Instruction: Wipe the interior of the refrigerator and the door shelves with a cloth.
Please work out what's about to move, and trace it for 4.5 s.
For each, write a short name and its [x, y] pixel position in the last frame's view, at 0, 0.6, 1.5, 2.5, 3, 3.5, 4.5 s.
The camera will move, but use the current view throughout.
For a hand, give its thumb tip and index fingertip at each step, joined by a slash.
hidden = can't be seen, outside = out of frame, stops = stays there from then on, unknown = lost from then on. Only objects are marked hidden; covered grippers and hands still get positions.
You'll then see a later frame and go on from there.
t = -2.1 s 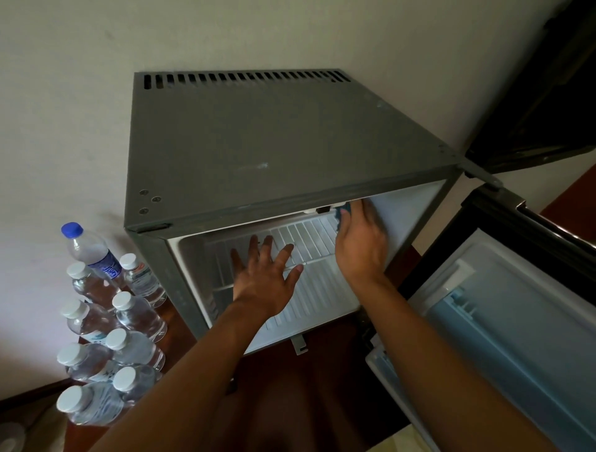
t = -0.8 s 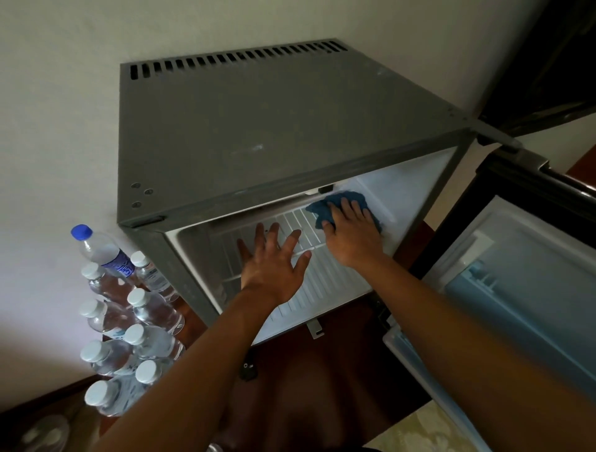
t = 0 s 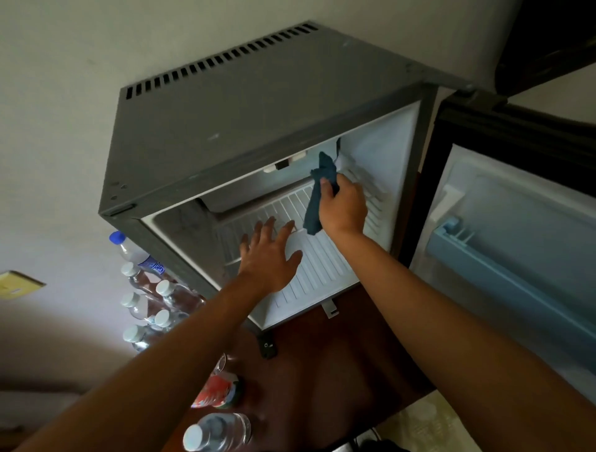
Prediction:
dark blue cloth: [321, 189] [328, 149] [334, 153] [333, 154] [310, 165] [325, 159] [307, 168]
right hand: [324, 178]/[326, 187] [323, 144]/[342, 137] [315, 139]/[332, 139] [312, 140]/[324, 147] [284, 151]/[304, 153] [301, 145]/[320, 149] [294, 151]/[307, 164]

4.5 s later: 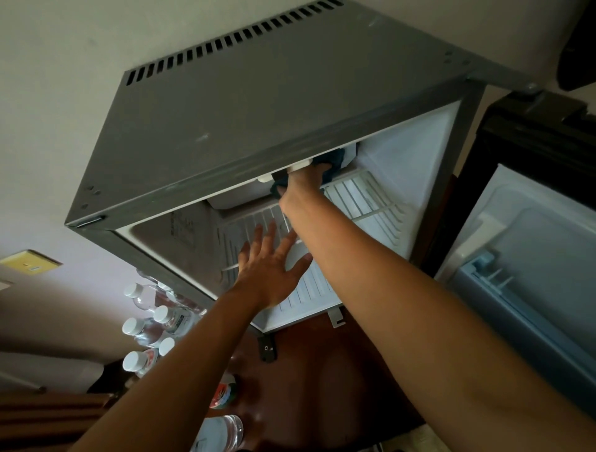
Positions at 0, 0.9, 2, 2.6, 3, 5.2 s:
dark blue cloth: [321, 167] [265, 189] [265, 189] [272, 183] [247, 191] [247, 183]
left hand: [308, 255]/[294, 223] [288, 275]/[281, 228] [288, 282]/[274, 229] stops
right hand: [307, 149]/[322, 162] [280, 160]/[291, 157] [278, 159]/[297, 162] [282, 160]/[292, 160] [249, 162]/[268, 165] [247, 163]/[258, 160]

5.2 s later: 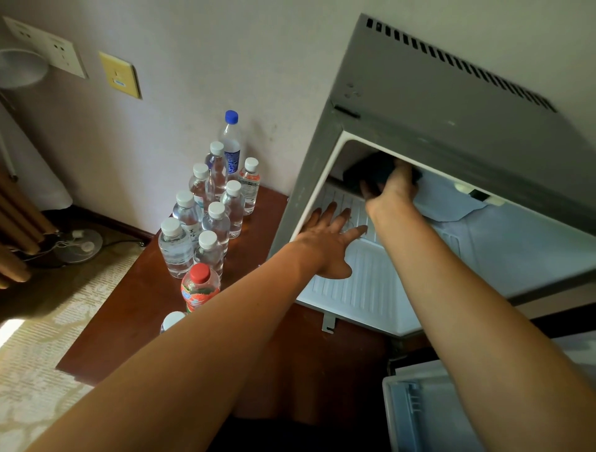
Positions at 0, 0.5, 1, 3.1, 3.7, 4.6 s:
dark blue cloth: [374, 171] [362, 169] [349, 167] [491, 245] [503, 253] [505, 249]
left hand: [345, 267]/[364, 221] [351, 266]/[360, 220] [350, 267]/[355, 218] [500, 217]/[488, 219] [492, 251]/[508, 234] [500, 245]/[511, 234]

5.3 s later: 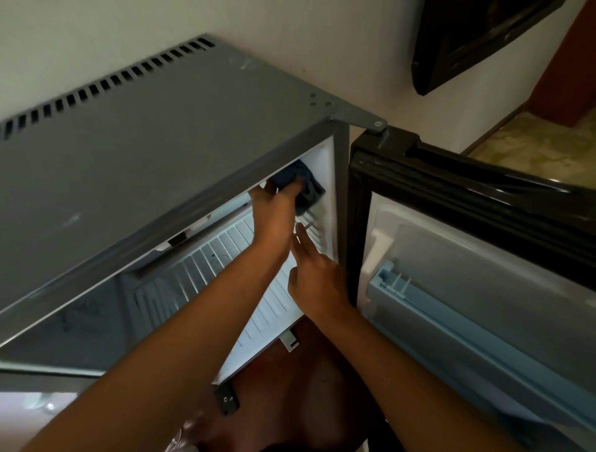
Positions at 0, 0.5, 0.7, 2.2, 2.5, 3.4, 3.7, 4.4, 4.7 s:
dark blue cloth: [301, 184] [294, 179] [307, 183] [309, 183] [320, 177] [294, 186] [297, 190] [300, 188] [305, 187]
left hand: [302, 187]/[283, 171] [276, 169]/[285, 164] [299, 171]/[292, 160] [287, 159]/[292, 156] [313, 168]/[305, 148] [292, 181]/[281, 166] [300, 189]/[278, 169] [289, 168]/[288, 164] [294, 166]/[295, 163]
right hand: [297, 274]/[292, 235] [293, 269]/[289, 233] [297, 269]/[292, 229] [298, 276]/[292, 233] [303, 277]/[303, 266] [302, 270]/[290, 228] [301, 269]/[294, 234] [304, 268]/[286, 229] [302, 273]/[287, 229]

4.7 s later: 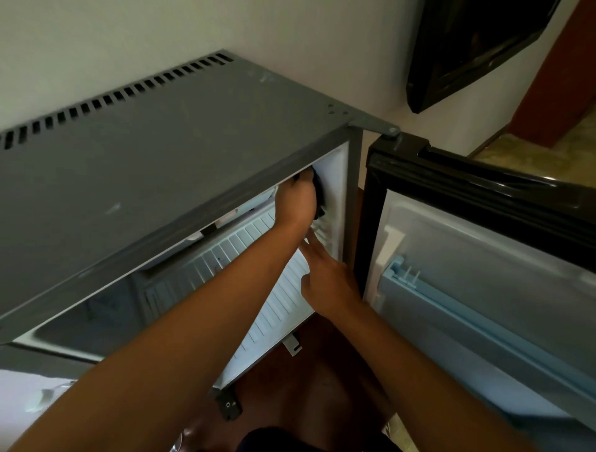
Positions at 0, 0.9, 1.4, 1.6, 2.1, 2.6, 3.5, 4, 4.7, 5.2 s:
dark blue cloth: [317, 191] [274, 270] [246, 312] [239, 328] [213, 349] [176, 331] [186, 341] [203, 363] [176, 328] [179, 336]
left hand: [307, 171]/[307, 169] [247, 282]/[252, 268] [198, 360]/[199, 343] [158, 378]/[143, 378] [148, 340]/[121, 352] [150, 348]/[124, 352] [153, 347]/[125, 350] [153, 348]/[124, 349] [151, 345]/[118, 349] [153, 346]/[127, 351]
right hand: [310, 274]/[296, 231] [293, 262]/[279, 256] [267, 299]/[240, 293] [259, 319]/[233, 313] [230, 329]/[208, 334] [164, 352]/[166, 339] [178, 345]/[179, 338] [199, 354]/[197, 370] [171, 353]/[172, 339] [178, 347]/[181, 333]

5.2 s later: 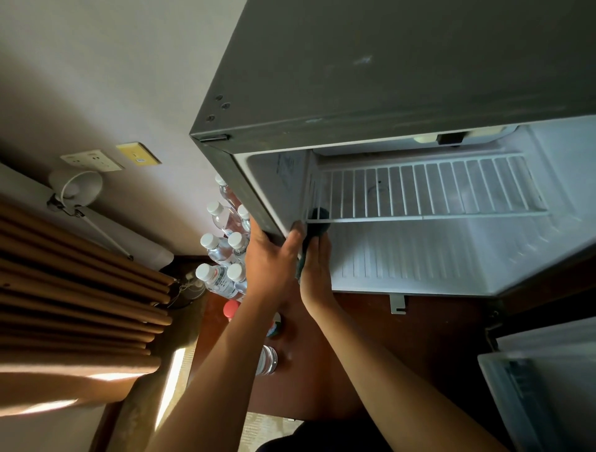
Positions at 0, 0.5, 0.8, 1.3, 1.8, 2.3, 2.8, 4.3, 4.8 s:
dark blue cloth: [316, 228] [322, 252] [318, 243] [317, 217] [320, 224] [328, 233] [314, 230] [320, 196] [324, 225]
right hand: [312, 237]/[317, 227] [324, 239]/[310, 252] [321, 230]/[308, 238] [313, 214]/[296, 219] [310, 219]/[307, 221] [323, 228]/[318, 235] [309, 237]/[310, 220] [307, 199]/[311, 203] [321, 216]/[304, 227]

